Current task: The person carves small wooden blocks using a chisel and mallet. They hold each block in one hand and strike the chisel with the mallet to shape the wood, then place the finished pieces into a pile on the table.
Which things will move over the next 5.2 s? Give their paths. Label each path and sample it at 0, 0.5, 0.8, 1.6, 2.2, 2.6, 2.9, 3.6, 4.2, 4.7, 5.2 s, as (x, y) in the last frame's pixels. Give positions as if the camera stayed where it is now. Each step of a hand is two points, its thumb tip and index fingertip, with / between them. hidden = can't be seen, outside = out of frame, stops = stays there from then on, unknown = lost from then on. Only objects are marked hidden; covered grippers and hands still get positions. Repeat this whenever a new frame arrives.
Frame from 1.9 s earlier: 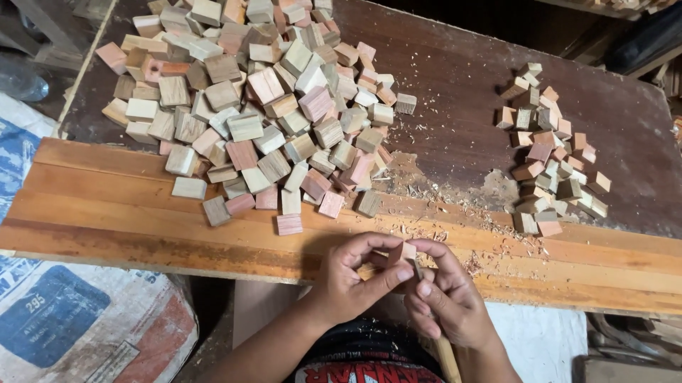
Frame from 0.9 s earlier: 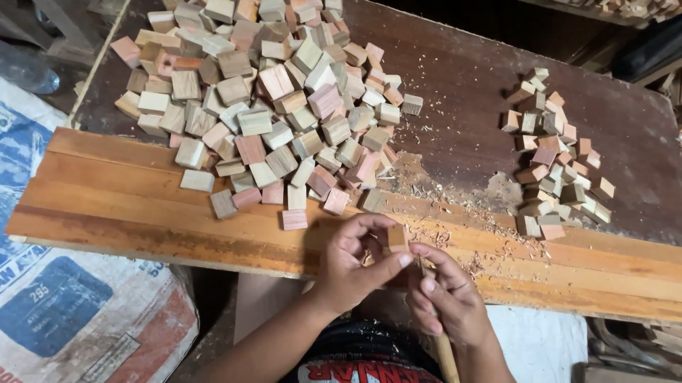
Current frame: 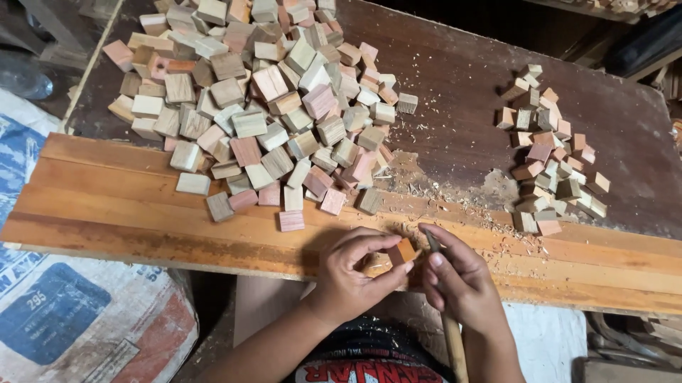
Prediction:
carving knife with long wooden handle: (450, 319) (439, 333) (435, 323) (436, 334) (448, 330) (435, 331) (443, 330) (445, 335) (442, 333) (452, 304) (422, 245)
pinkish-orange wooden block: (401, 252) (398, 250) (395, 247) (401, 256) (397, 252) (401, 251) (404, 253) (397, 250) (404, 254) (379, 250) (296, 110)
left hand: (407, 268)/(397, 243) (399, 269)/(386, 242) (397, 265)/(380, 243) (398, 276)/(400, 244) (384, 255)/(403, 235) (399, 267)/(399, 244) (401, 269)/(400, 245) (405, 273)/(405, 237) (407, 277)/(408, 251) (375, 265)/(386, 236) (293, 112)/(284, 89)
right hand: (432, 262)/(423, 228) (424, 287)/(413, 228) (422, 276)/(417, 246) (417, 290)/(413, 250) (438, 278)/(433, 232) (420, 286)/(411, 245) (428, 286)/(418, 245) (431, 287)/(420, 246) (427, 288)/(418, 242) (435, 243)/(426, 209) (375, 157)/(369, 111)

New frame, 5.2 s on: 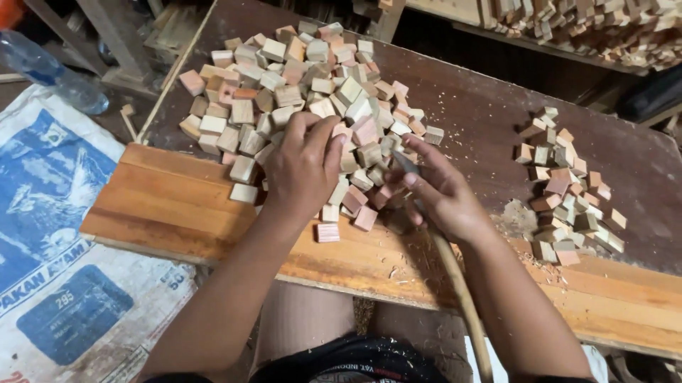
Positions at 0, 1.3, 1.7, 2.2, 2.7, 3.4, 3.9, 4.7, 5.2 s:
carving knife with long wooden handle: (449, 261) (589, 307) (620, 328) (546, 336) (476, 345) (480, 351) (505, 336) (480, 328) (474, 340)
tan wooden block: hidden hidden hidden (533, 224) (445, 255) (436, 261) (427, 255) (445, 274) (443, 263)
left hand: (338, 136)/(332, 116) (565, 163)/(552, 176) (503, 184)/(512, 186) (536, 236)/(532, 231) (440, 274)/(432, 259) (435, 273)/(425, 254) (426, 273)/(417, 248) (441, 288)/(437, 268) (433, 278)/(435, 258)
right hand: (408, 178)/(404, 139) (612, 245)/(621, 229) (652, 267)/(660, 247) (557, 286)/(552, 248) (450, 292)/(452, 244) (461, 305)/(456, 258) (500, 288)/(502, 257) (462, 278)/(457, 247) (456, 300)/(448, 260)

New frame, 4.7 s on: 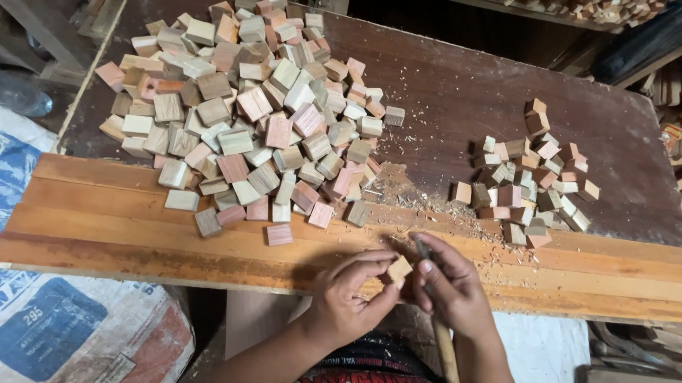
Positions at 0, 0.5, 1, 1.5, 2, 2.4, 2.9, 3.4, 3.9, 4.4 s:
carving knife with long wooden handle: (439, 321) (431, 337) (433, 327) (434, 330) (429, 341) (429, 334) (431, 322) (430, 331) (429, 331) (431, 323)
tan wooden block: (399, 269) (398, 257) (395, 257) (389, 248) (396, 256) (393, 260) (400, 266) (393, 258) stops
left hand: (395, 284)/(390, 263) (388, 274)/(391, 251) (390, 272)/(392, 248) (388, 267)/(383, 246) (394, 278)/(390, 246) (394, 283)/(391, 257) (399, 287)/(401, 260) (384, 262)/(395, 240) (383, 261)/(397, 240) (385, 262)/(401, 245)
right hand: (421, 270)/(414, 238) (413, 295)/(404, 253) (413, 277)/(404, 255) (418, 286)/(407, 258) (407, 292)/(400, 244) (407, 286)/(398, 255) (413, 271)/(403, 248) (410, 285)/(402, 251) (411, 286)/(402, 250) (414, 270)/(404, 247)

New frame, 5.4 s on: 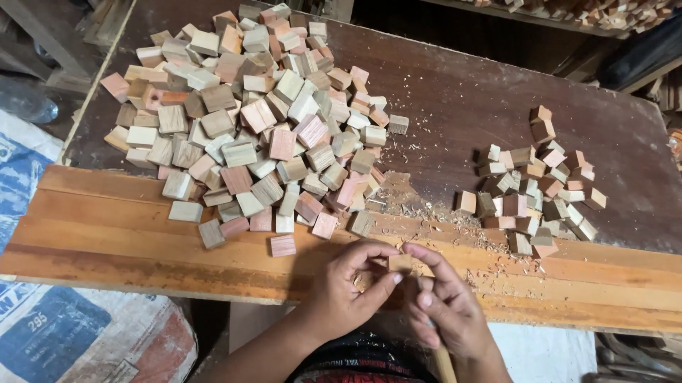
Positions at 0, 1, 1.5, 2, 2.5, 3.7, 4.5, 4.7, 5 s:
carving knife with long wooden handle: (437, 346) (455, 337) (433, 344) (430, 346) (439, 330) (425, 325) (433, 323) stops
tan wooden block: (400, 264) (391, 261) (395, 272) (394, 259) (394, 263) (386, 253) (392, 248) stops
left hand: (395, 279)/(397, 255) (393, 277)/(393, 247) (404, 291)/(394, 265) (393, 281)/(388, 248) (398, 284)/(390, 254) (389, 273)/(383, 244) (394, 265)/(392, 239) (393, 263)/(389, 244) (392, 260)/(386, 249)
right hand: (421, 299)/(408, 248) (453, 289)/(443, 245) (412, 293)/(406, 253) (407, 295)/(405, 247) (422, 279)/(415, 249) (404, 281)/(392, 248) (410, 279)/(397, 238) (407, 284)/(396, 240) (408, 278)/(397, 242)

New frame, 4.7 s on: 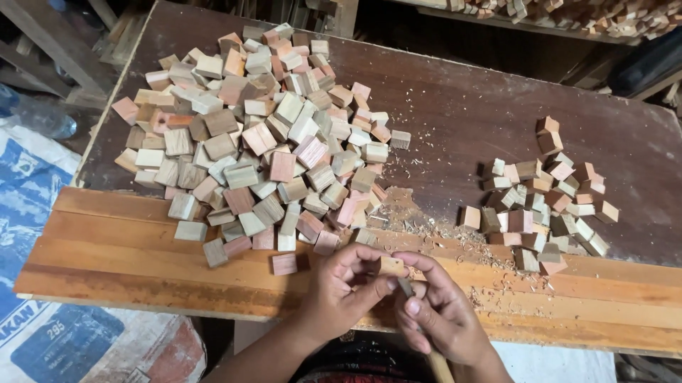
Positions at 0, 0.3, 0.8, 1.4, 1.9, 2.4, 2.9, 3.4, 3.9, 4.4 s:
carving knife with long wooden handle: (430, 347) (432, 347) (447, 350) (439, 343) (440, 342) (454, 321) (434, 274) (537, 312) (494, 335) (434, 353)
tan wooden block: (392, 267) (391, 266) (390, 275) (394, 266) (399, 275) (388, 263) (363, 201) (343, 147) stops
light brown wooden block with peach ends: (470, 217) (470, 217) (470, 217) (470, 217) (470, 217) (470, 217) (464, 221) (457, 225) (450, 229) (399, 255)
left hand: (393, 285)/(389, 265) (391, 281)/(386, 269) (395, 288)/(394, 264) (403, 290)/(398, 253) (399, 296)/(395, 267) (381, 284)/(383, 260) (349, 163)/(347, 129) (464, 222)/(474, 204) (450, 245)/(454, 237) (397, 279)/(388, 260)
right hand: (407, 305)/(396, 260) (408, 299)/(397, 262) (430, 300)/(420, 252) (418, 298)/(406, 264) (415, 293)/(400, 261) (438, 259)/(429, 225) (389, 169)/(386, 127) (538, 235)/(535, 194) (496, 280)/(479, 244) (409, 297)/(405, 246)

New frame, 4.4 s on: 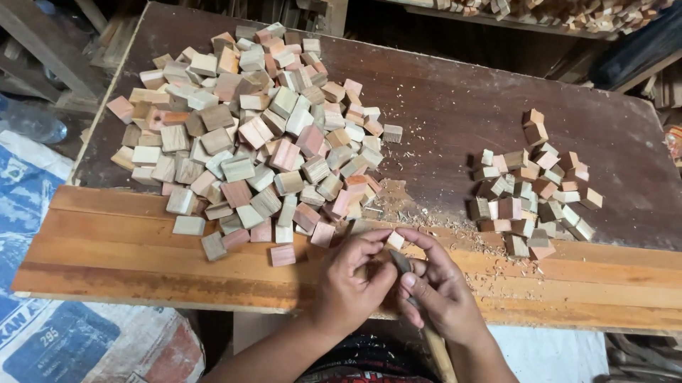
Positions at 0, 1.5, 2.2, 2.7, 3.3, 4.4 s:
carving knife with long wooden handle: (430, 332) (433, 333) (443, 345) (428, 345) stops
light brown wooden block with peach ends: (394, 242) (396, 249) (384, 260) (383, 262) (392, 265) (378, 258)
left hand: (393, 263)/(384, 246) (393, 265)/(380, 262) (381, 274)/(379, 254) (383, 281)/(375, 266) (385, 283)/(382, 264) (385, 272)/(384, 244)
right hand: (404, 281)/(400, 233) (409, 280)/(399, 246) (435, 293)/(417, 246) (407, 298)/(395, 259) (408, 303)/(393, 259) (414, 293)/(399, 262)

